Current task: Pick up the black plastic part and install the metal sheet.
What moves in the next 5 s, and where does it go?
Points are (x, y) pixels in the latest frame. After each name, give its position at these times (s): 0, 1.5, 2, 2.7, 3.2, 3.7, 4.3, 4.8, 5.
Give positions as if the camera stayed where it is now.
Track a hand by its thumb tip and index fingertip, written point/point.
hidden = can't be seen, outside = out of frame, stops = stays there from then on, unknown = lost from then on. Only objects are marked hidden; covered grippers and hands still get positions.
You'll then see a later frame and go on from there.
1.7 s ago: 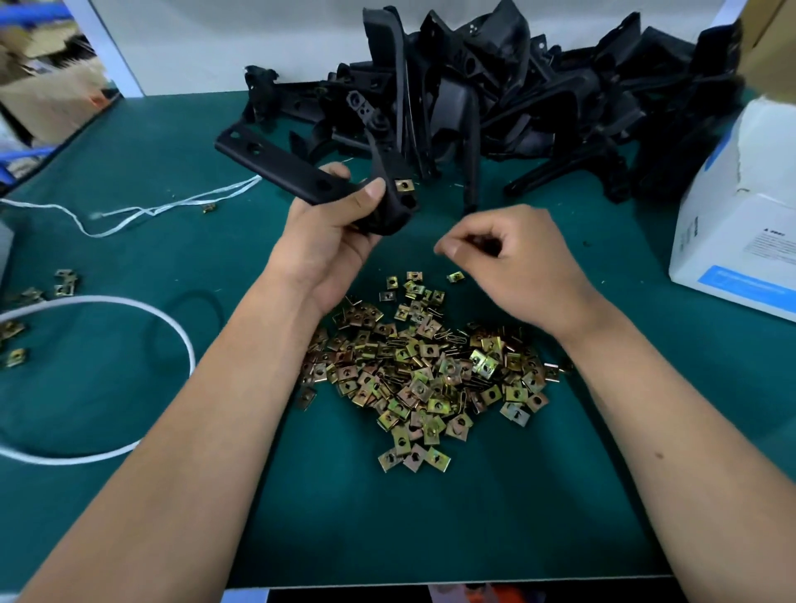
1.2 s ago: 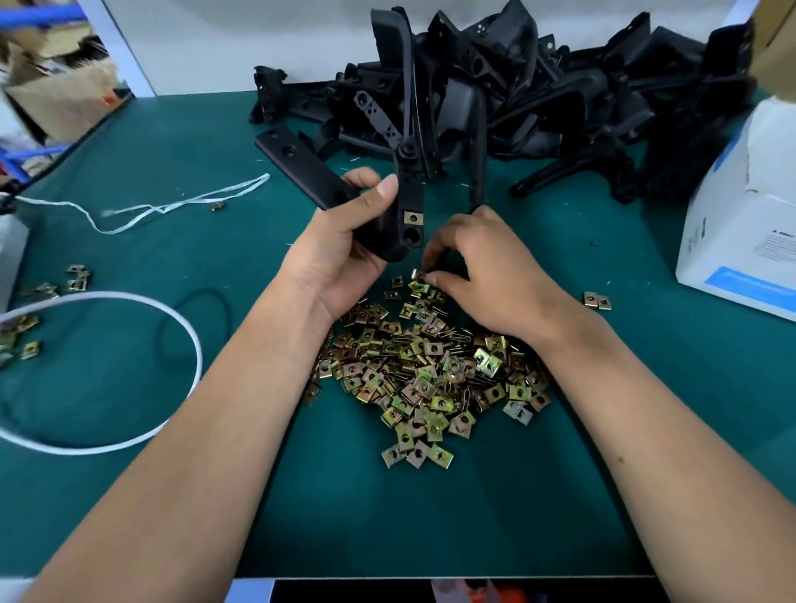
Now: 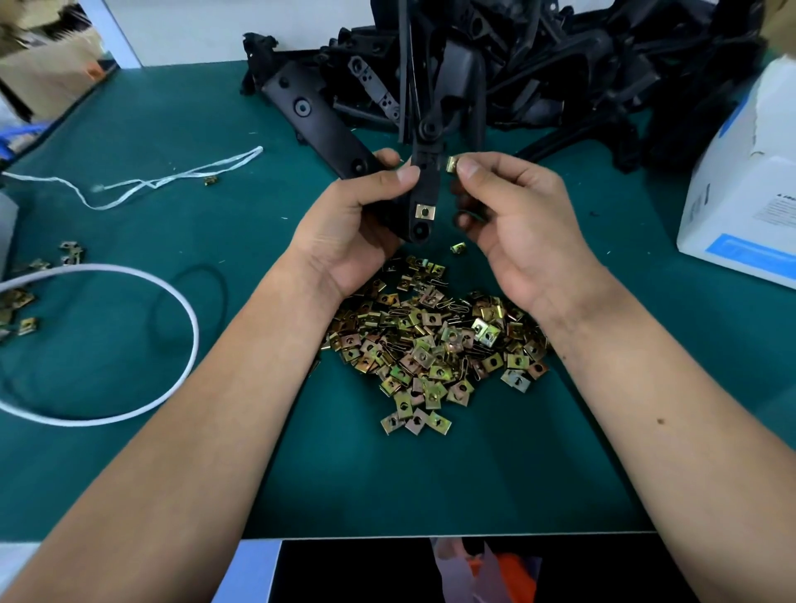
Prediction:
small brass metal clip: (451, 163) (451, 170) (446, 175) (444, 180) (438, 163) (458, 161) (449, 169) (443, 174) (445, 175)
left hand: (418, 177)/(398, 160) (415, 176)/(394, 163) (416, 178)/(400, 169) (421, 185)/(407, 176) (414, 173)/(400, 160) (411, 173)/(401, 162) (422, 179)/(419, 169) (422, 182)/(421, 171) (425, 185)/(413, 178)
right hand: (456, 175)/(452, 173) (455, 183)/(447, 168) (450, 193)/(447, 173) (452, 192)/(449, 179) (442, 186)/(445, 159) (466, 170)/(459, 174) (458, 175)/(452, 183) (451, 180)/(448, 190) (454, 180)/(450, 193)

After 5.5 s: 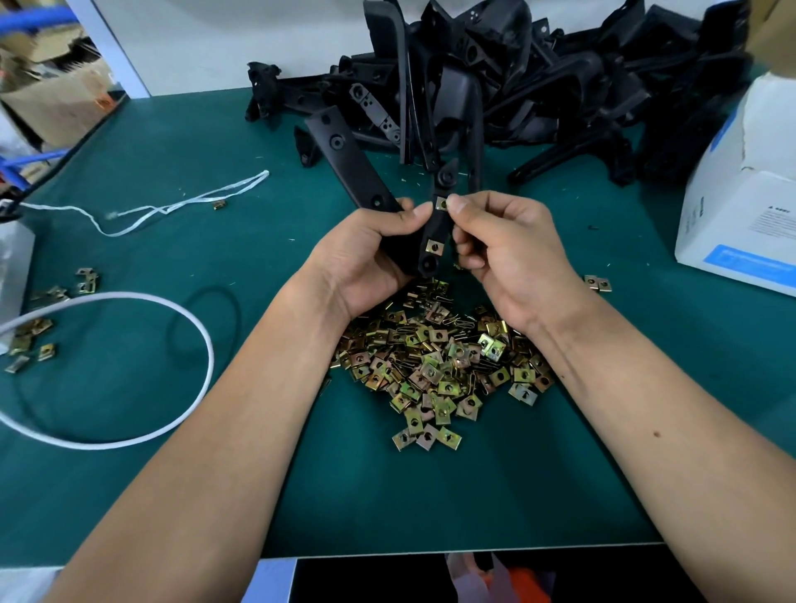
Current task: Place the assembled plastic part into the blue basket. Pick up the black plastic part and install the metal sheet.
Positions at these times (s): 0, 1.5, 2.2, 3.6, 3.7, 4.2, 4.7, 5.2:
black plastic bracket: (415, 231) outside hidden hidden hidden hidden hidden hidden
black plastic bracket: (463, 106) (463, 106) (463, 106) (291, 112) (298, 136) (331, 153) (425, 207) (427, 218)
small brass metal clip: hidden hidden hidden hidden hidden (460, 202) (477, 198) (467, 213)
left hand: (435, 214)/(425, 205) outside (674, 190)/(719, 149) (284, 158)/(295, 94) (311, 167)/(318, 141) (336, 179)/(296, 143) (456, 222)/(413, 176) (464, 239)/(422, 186)
right hand: (450, 209)/(451, 224) outside (692, 192)/(663, 207) (380, 268)/(377, 259) (387, 265)/(388, 256) (461, 207)/(459, 206) (481, 201)/(476, 191) (472, 207)/(469, 198)

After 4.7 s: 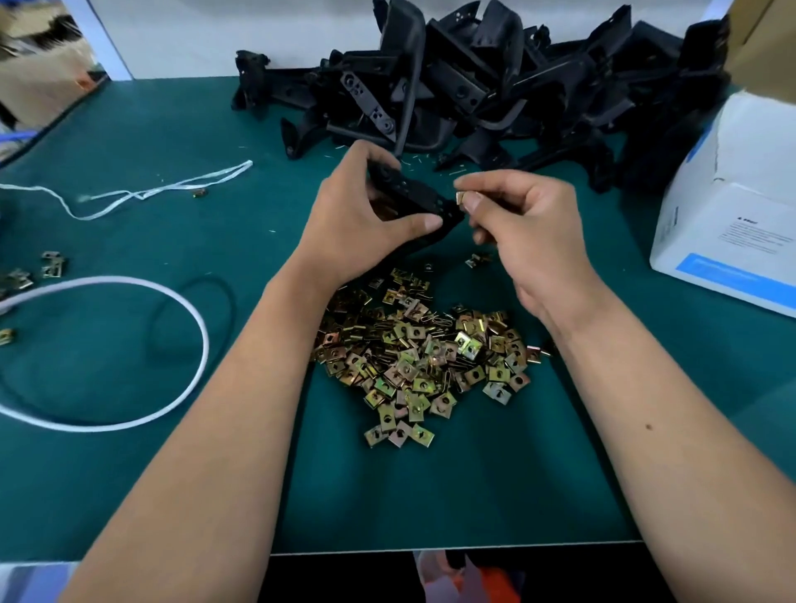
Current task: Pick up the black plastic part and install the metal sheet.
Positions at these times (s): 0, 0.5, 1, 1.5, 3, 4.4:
black plastic bracket: (410, 205) (414, 219) (416, 217) (412, 215) (361, 201) (457, 235)
small brass metal clip: (460, 198) (450, 212) (447, 215) (440, 216) (377, 175) (482, 241)
small brass metal clip: hidden hidden hidden hidden (431, 268) (465, 204)
left hand: (439, 220)/(397, 172) (446, 238)/(406, 183) (445, 240)/(404, 185) (438, 233)/(397, 186) (366, 180)/(318, 150) (471, 249)/(441, 167)
right hand: (464, 201)/(459, 190) (456, 206)/(453, 197) (452, 210)/(451, 199) (452, 206)/(442, 200) (428, 279)/(426, 265) (467, 187)/(466, 203)

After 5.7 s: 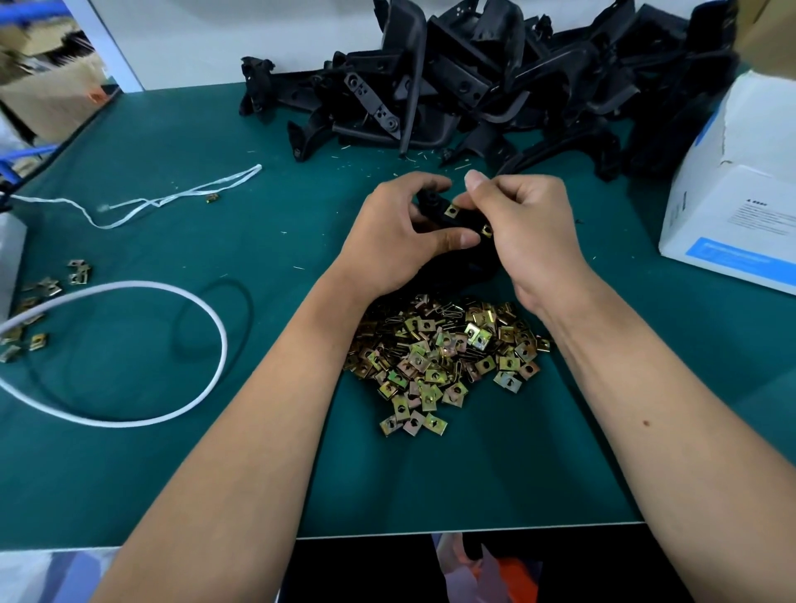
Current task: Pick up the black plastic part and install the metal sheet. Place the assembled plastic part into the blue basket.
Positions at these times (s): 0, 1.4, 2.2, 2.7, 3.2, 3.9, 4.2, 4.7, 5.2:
black plastic bracket: (455, 226) (462, 221) outside outside hidden hidden hidden hidden hidden
black plastic bracket: (485, 145) (485, 145) hidden hidden hidden (493, 140) (463, 94) (228, 132) (337, 196)
small brass metal clip: (488, 230) (499, 199) hidden hidden hidden hidden hidden hidden hidden
small brass metal clip: (451, 211) (461, 179) outside hidden hidden hidden hidden hidden hidden
left hand: (476, 239)/(449, 185) (493, 205)/(465, 174) outside outside outside (428, 193)/(435, 181) (404, 138)/(424, 179) (262, 144)/(250, 125) (360, 168)/(331, 171)
right hand: (471, 172)/(455, 202) (484, 224)/(513, 212) outside outside outside (464, 197)/(482, 164) (473, 141)/(458, 152) (341, 265)/(334, 250) (423, 194)/(428, 187)

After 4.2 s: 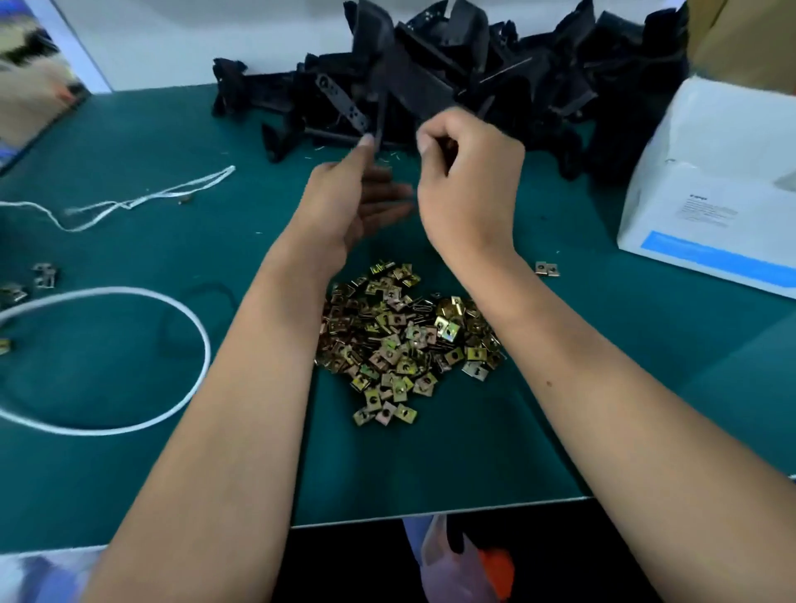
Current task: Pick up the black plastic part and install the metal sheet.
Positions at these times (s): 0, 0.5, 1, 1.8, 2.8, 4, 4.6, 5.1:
black plastic bracket: (423, 97) (197, 133) (308, 196) (366, 235) (379, 237) (407, 221) (357, 212) (371, 208)
small brass metal clip: hidden hidden (382, 195) (379, 209) (385, 204) (410, 196) (349, 180) (369, 185)
small brass metal clip: hidden hidden hidden hidden hidden hidden (410, 265) (423, 215)
left hand: (371, 139)/(392, 178) (230, 145)/(216, 126) (329, 169)/(301, 172) (346, 143)/(378, 172) (375, 139)/(392, 165) (427, 226)/(397, 165) (364, 194)/(327, 159) (400, 228)/(350, 160)
right hand: (436, 142)/(422, 152) (312, 263)/(305, 249) (390, 193)/(393, 186) (383, 210)/(386, 208) (386, 209)/(391, 208) (417, 197)/(427, 212) (409, 261)/(419, 257) (417, 214)/(428, 220)

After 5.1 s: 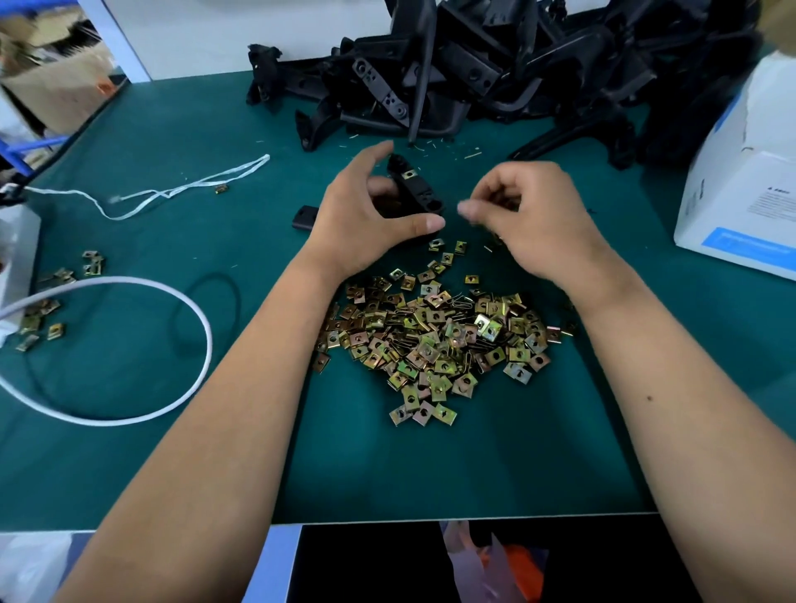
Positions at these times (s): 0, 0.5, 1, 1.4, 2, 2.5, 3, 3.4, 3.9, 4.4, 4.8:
black plastic bracket: (410, 199) (424, 200) (429, 197) (428, 197) (427, 196) (432, 198) (432, 195) (439, 208) (442, 210) (433, 195) (439, 203)
small brass metal clip: (409, 174) (422, 171) (426, 166) (426, 166) (426, 166) (430, 169) (432, 163) (443, 178) (448, 181) (436, 167) (445, 175)
small brass metal clip: (465, 206) (459, 191) (467, 186) (477, 182) (473, 185) (458, 197) (458, 196) (460, 217) (456, 220) (448, 205) (448, 216)
left hand: (441, 220)/(389, 148) (454, 229)/(399, 139) (451, 229)/(398, 127) (457, 227)/(401, 125) (456, 227)/(400, 125) (457, 233)/(405, 123) (459, 232)/(409, 116) (455, 250)/(425, 126) (464, 256)/(434, 126) (461, 237)/(413, 115) (461, 252)/(433, 118)
right hand: (459, 206)/(471, 212) (465, 201)/(453, 178) (475, 184)/(469, 195) (482, 185)/(481, 183) (478, 195)/(474, 177) (469, 194)/(461, 191) (465, 196)/(466, 184) (464, 213)/(468, 191) (456, 219)/(476, 190) (453, 195)/(452, 203) (449, 209)/(457, 219)

